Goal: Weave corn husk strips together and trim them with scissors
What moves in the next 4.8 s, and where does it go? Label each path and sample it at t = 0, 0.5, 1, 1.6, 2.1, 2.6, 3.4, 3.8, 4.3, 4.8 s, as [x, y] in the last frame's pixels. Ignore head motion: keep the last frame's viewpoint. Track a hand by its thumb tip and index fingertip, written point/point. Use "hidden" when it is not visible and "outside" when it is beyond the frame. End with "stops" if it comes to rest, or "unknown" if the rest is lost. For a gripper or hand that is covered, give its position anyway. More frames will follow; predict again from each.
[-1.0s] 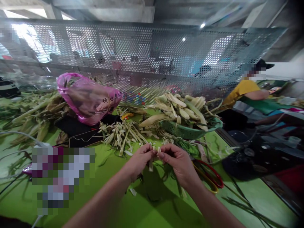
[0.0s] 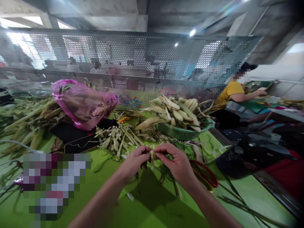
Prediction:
left hand: [153, 155]/[154, 155] [151, 157]/[152, 156] [152, 155]/[149, 157] [154, 155]/[151, 156] [155, 155]/[151, 156] [153, 154]/[151, 154] [149, 154]/[148, 154] [150, 155]/[148, 154] [154, 156]/[152, 155] [155, 154]/[152, 154]
right hand: [158, 152]/[155, 152] [159, 153]/[154, 153] [161, 154]/[155, 153] [163, 158]/[156, 158] [162, 155]/[157, 156] [157, 154]/[156, 155] [159, 155]/[155, 154] [161, 158]/[154, 158] [161, 159]/[155, 159] [160, 157]/[156, 158]

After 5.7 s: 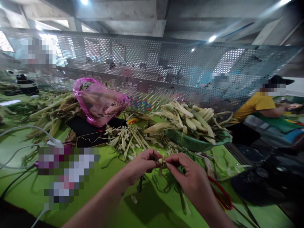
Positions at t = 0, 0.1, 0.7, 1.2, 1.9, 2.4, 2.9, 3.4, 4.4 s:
woven corn husk strip piece: [161, 163] [162, 163] [164, 166] [163, 162] [164, 158] [165, 157] [163, 157] [162, 157] [170, 169]
left hand: [163, 165]/[162, 160] [164, 165]/[162, 160] [170, 168]/[163, 164] [166, 163]/[161, 159] [163, 157]/[162, 156] [158, 156]/[158, 158] [158, 160]/[159, 164] [163, 159]/[162, 164] [169, 169]/[170, 177]
right hand: [170, 163]/[167, 163] [171, 163]/[167, 164] [171, 164]/[168, 167] [171, 160]/[169, 161] [169, 157]/[170, 160] [171, 154]/[173, 158] [168, 156]/[172, 159] [167, 158]/[166, 159] [170, 156]/[171, 160]

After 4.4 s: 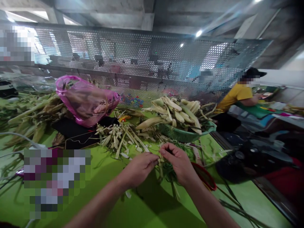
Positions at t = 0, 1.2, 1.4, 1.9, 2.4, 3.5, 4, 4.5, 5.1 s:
woven corn husk strip piece: [160, 161] [150, 151] [151, 151] [155, 154] [156, 157] [149, 147] [148, 147] [149, 148] [150, 150]
left hand: [159, 161]/[160, 168] [149, 146]/[147, 155] [150, 147]/[150, 155] [155, 154]/[156, 160] [160, 162]/[162, 165] [155, 149]/[153, 146] [153, 146]/[151, 145] [148, 146]/[151, 147] [151, 148]/[151, 154]
right hand: [160, 148]/[161, 152] [154, 153]/[160, 161] [156, 151]/[155, 156] [158, 149]/[161, 156] [157, 153]/[158, 155] [154, 153]/[154, 157] [151, 158]/[150, 164] [155, 153]/[153, 151] [154, 154]/[152, 156]

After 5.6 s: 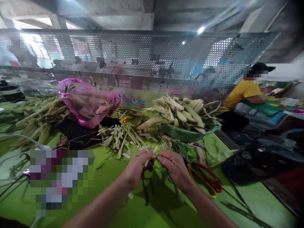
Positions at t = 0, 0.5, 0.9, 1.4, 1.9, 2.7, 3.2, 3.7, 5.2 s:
woven corn husk strip piece: [153, 155] [155, 154] [158, 158] [153, 158] [157, 160] [151, 154] [150, 153] [152, 150] [159, 155]
left hand: [154, 153]/[152, 159] [156, 153]/[156, 161] [161, 160]/[163, 166] [159, 163]/[159, 168] [167, 168]/[170, 171] [152, 148]/[152, 154] [150, 149]/[148, 151] [153, 152]/[153, 151] [159, 159]/[159, 165]
right hand: [158, 154]/[157, 167] [159, 151]/[157, 153] [159, 152]/[160, 154] [157, 155]/[153, 153] [158, 155]/[157, 158] [154, 156]/[153, 162] [155, 155]/[156, 161] [156, 158]/[154, 153] [163, 147]/[163, 150]

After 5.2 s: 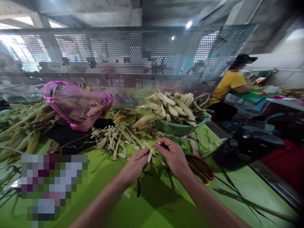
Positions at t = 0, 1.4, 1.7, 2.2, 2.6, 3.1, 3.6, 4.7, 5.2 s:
woven corn husk strip piece: [152, 151] [152, 150] [148, 145] [145, 143] [146, 149] [147, 148] [151, 150] [145, 149] [142, 146]
left hand: [152, 155]/[153, 161] [153, 154]/[155, 158] [149, 149]/[150, 154] [146, 145]/[147, 150] [149, 149]/[149, 151] [148, 147]/[148, 152] [152, 154]/[157, 157] [146, 146]/[146, 147] [143, 144]/[143, 146]
right hand: [155, 143]/[156, 146] [158, 140]/[156, 142] [156, 142]/[157, 146] [152, 148]/[152, 144] [151, 153]/[147, 149] [151, 150]/[149, 153] [153, 146]/[152, 146] [151, 148]/[154, 155] [149, 154]/[147, 147]

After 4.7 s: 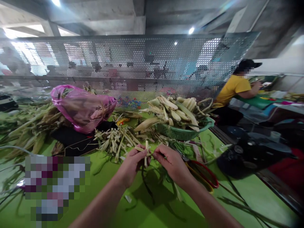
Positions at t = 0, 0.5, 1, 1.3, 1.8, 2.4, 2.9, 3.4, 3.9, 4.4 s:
woven corn husk strip piece: [147, 153] [144, 150] [149, 152] [152, 154] [151, 153] [153, 154] [154, 156] [152, 151] stops
left hand: [149, 150]/[148, 151] [145, 148]/[146, 150] [150, 150]/[149, 155] [152, 152]/[153, 157] [152, 153]/[152, 157] [153, 154]/[153, 156] [155, 160]/[155, 156] [153, 154]/[152, 153] [151, 153]/[150, 152] [150, 153]/[149, 151]
right hand: [153, 152]/[156, 160] [151, 159]/[150, 151] [156, 154]/[154, 155] [158, 151]/[157, 154] [154, 151]/[153, 149] [156, 151]/[156, 152] [157, 149]/[158, 152] [157, 150]/[156, 148] [158, 151]/[159, 152] [158, 152]/[158, 153]

